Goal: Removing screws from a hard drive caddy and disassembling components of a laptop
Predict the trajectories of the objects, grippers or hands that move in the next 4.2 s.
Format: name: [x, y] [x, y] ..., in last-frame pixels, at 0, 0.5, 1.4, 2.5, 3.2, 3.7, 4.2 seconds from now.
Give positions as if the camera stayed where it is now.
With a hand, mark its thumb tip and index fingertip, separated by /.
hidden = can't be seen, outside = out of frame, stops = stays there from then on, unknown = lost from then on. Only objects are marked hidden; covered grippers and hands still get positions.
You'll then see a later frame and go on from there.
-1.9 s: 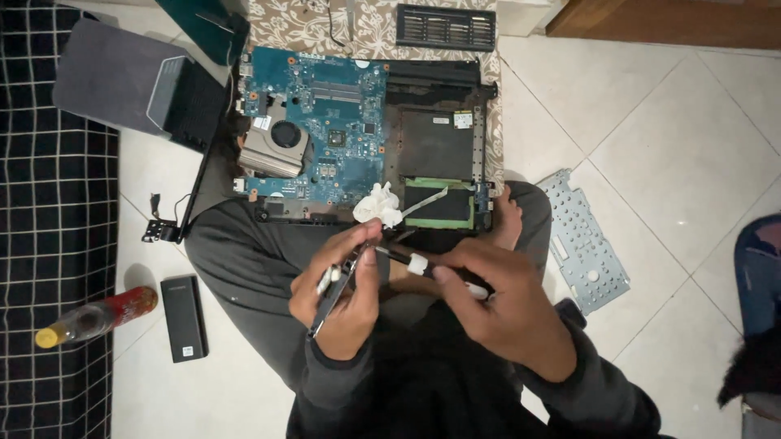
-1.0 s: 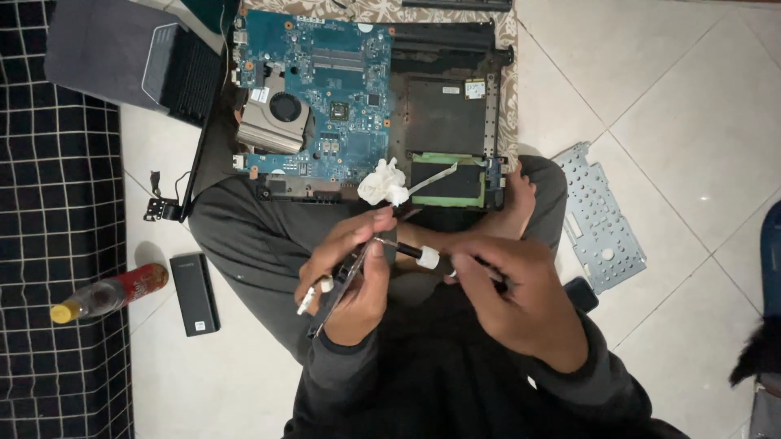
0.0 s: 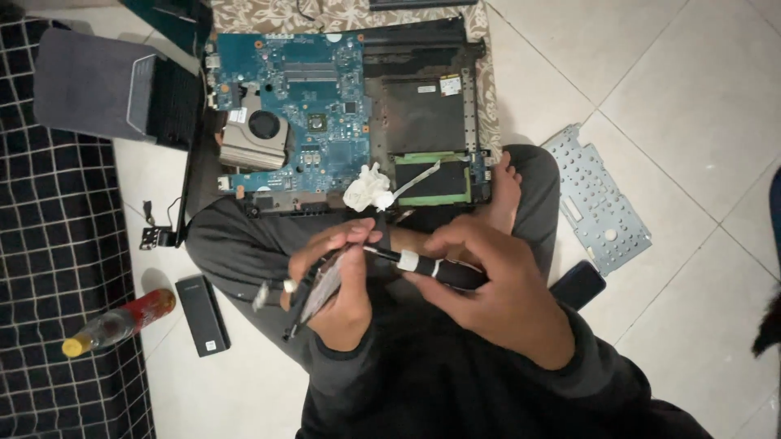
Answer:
silver hard drive in caddy: [317, 290] [372, 241] [374, 246] [374, 241] stops
black and white screwdriver: [427, 266] [473, 207] [446, 175] [438, 166] [455, 168] [459, 166] [462, 161]
left hand: [360, 247]/[340, 239] [405, 238]/[374, 196] [403, 247]/[376, 199] [400, 247]/[377, 195] [404, 244]/[377, 196] [400, 241]/[375, 194] [395, 243]/[372, 195]
right hand: [418, 285]/[434, 251] [465, 219]/[547, 208] [443, 190]/[495, 142] [455, 176]/[477, 127] [467, 176]/[511, 135] [470, 175]/[509, 108] [485, 162]/[514, 105]

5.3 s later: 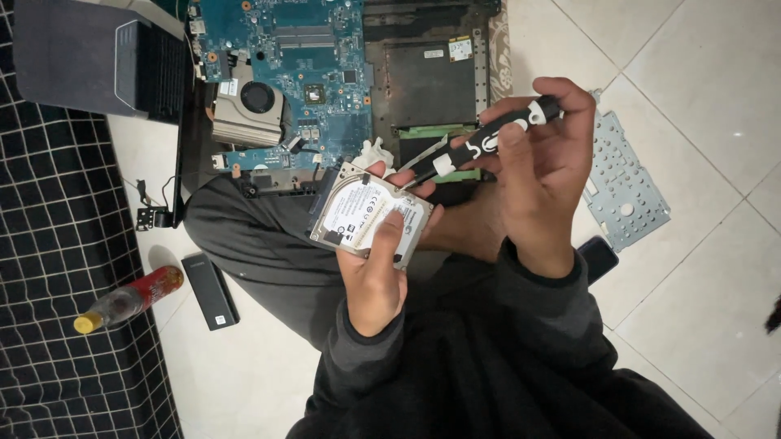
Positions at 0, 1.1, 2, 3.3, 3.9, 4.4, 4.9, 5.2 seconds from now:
silver hard drive in caddy: [372, 216] [372, 218] [368, 208] [281, 209] [277, 227] [275, 238] stops
black and white screwdriver: [483, 141] [484, 143] [449, 195] [461, 89] [484, 177] [445, 239] [439, 249] [442, 250]
left hand: [397, 219]/[376, 166] [399, 222]/[375, 166] [397, 220]/[380, 168] [282, 211]/[291, 161] [326, 242]/[293, 171] [328, 229]/[275, 180] [325, 225]/[262, 174] [326, 226]/[263, 175]
right hand: [504, 131]/[543, 86] [512, 129]/[550, 86] [404, 195]/[406, 191] [437, 90]/[431, 81] [474, 177]/[455, 178] [487, 249]/[469, 222] [465, 277]/[471, 249] [469, 276]/[476, 246]

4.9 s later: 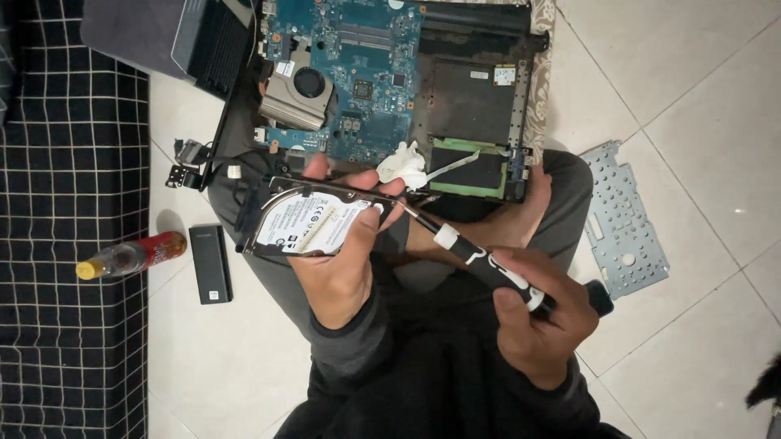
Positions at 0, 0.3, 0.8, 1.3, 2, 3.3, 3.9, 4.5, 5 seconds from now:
silver hard drive in caddy: [318, 219] [318, 221] [318, 222] [314, 224] [317, 227] [499, 213] [468, 214] [438, 198] [427, 181]
black and white screwdriver: [476, 259] [479, 259] [480, 259] [479, 259] [475, 257] [578, 210] [596, 207] [608, 248] [580, 244]
left hand: [373, 216]/[319, 158] [374, 217]/[320, 159] [372, 219]/[318, 160] [367, 217]/[317, 160] [372, 220]/[323, 163] [505, 216]/[531, 189] [536, 190]/[539, 178] [495, 160]/[481, 163] [482, 149]/[483, 158]
right hand: [498, 289]/[508, 263] [503, 289]/[513, 261] [506, 289]/[514, 261] [502, 289]/[511, 260] [498, 287]/[510, 262] [587, 230]/[557, 203] [624, 207]/[591, 224] [611, 242]/[596, 261] [583, 247]/[575, 247]

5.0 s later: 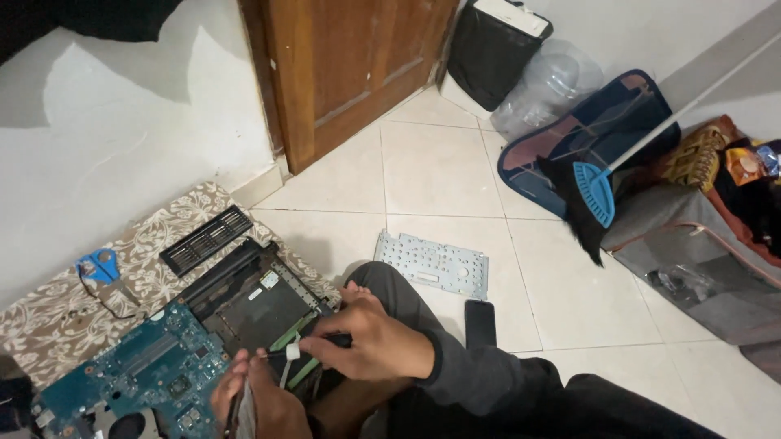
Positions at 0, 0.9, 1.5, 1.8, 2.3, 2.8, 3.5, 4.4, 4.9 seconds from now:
silver hard drive in caddy: [240, 409] [239, 414] outside outside outside outside [239, 422] hidden hidden
black and white screwdriver: [312, 348] [317, 350] [319, 366] [316, 365] [318, 362] [324, 362] [316, 356] [331, 353] [333, 353]
left hand: [255, 356]/[260, 358] [255, 371]/[244, 378] [274, 365]/[265, 385] [269, 373]/[262, 387] [275, 372]/[265, 394] [277, 369]/[262, 398] [253, 384]/[241, 401] unknown
right hand: [311, 348]/[316, 350] [313, 353]/[321, 353] [311, 364]/[309, 364] [317, 369]/[310, 368] [314, 360]/[312, 369] [314, 365]/[315, 366] [314, 368]/[320, 353] [334, 369]/[331, 348] [334, 368]/[325, 352]

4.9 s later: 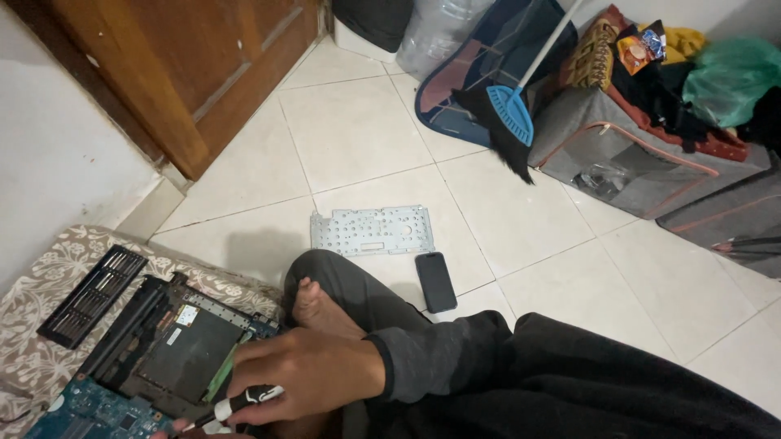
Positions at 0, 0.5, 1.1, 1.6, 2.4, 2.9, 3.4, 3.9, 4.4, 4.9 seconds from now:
black and white screwdriver: [239, 402] [232, 412] [226, 419] [227, 423] [224, 422] [234, 414] [237, 414] [243, 410] [251, 402] [253, 404]
right hand: [244, 420]/[229, 405] [238, 423]/[219, 409] [230, 422]/[224, 411] outside/[205, 424] [224, 400]/[215, 422] [229, 431]/[224, 416] [247, 394]/[227, 411] [240, 427]/[229, 408] [251, 418]/[239, 400] [238, 426]/[219, 410]

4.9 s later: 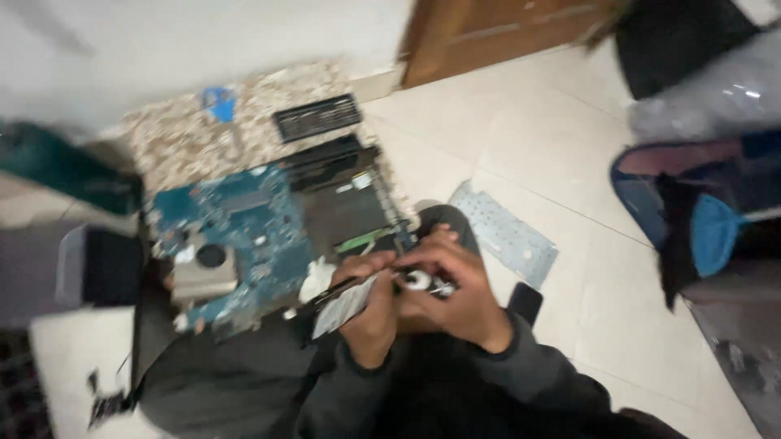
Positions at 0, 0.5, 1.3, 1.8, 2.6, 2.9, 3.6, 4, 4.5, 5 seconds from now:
silver hard drive in caddy: [342, 305] [325, 273] [320, 275] [247, 289] [267, 284] [276, 279] [267, 280] [266, 282] [269, 284] [300, 301]
black and white screwdriver: [426, 283] [411, 271] [414, 278] [397, 216] [370, 223] [383, 216] [367, 304] [372, 303] [371, 302] [375, 308]
left hand: [388, 278]/[369, 272] [350, 268]/[339, 257] [343, 270]/[331, 257] [269, 279]/[253, 257] [265, 284]/[266, 255] [261, 286]/[283, 252] [286, 285]/[238, 256] [285, 287]/[234, 262] [287, 289]/[237, 263] [318, 308]/[288, 293]
right hand: [402, 289]/[403, 266] [417, 273]/[419, 258] [421, 281]/[423, 266] [391, 225]/[398, 223] [373, 229]/[371, 229] [376, 223]/[373, 204] [376, 319]/[355, 295] [381, 319]/[360, 293] [379, 317]/[359, 289] [387, 320]/[367, 294]

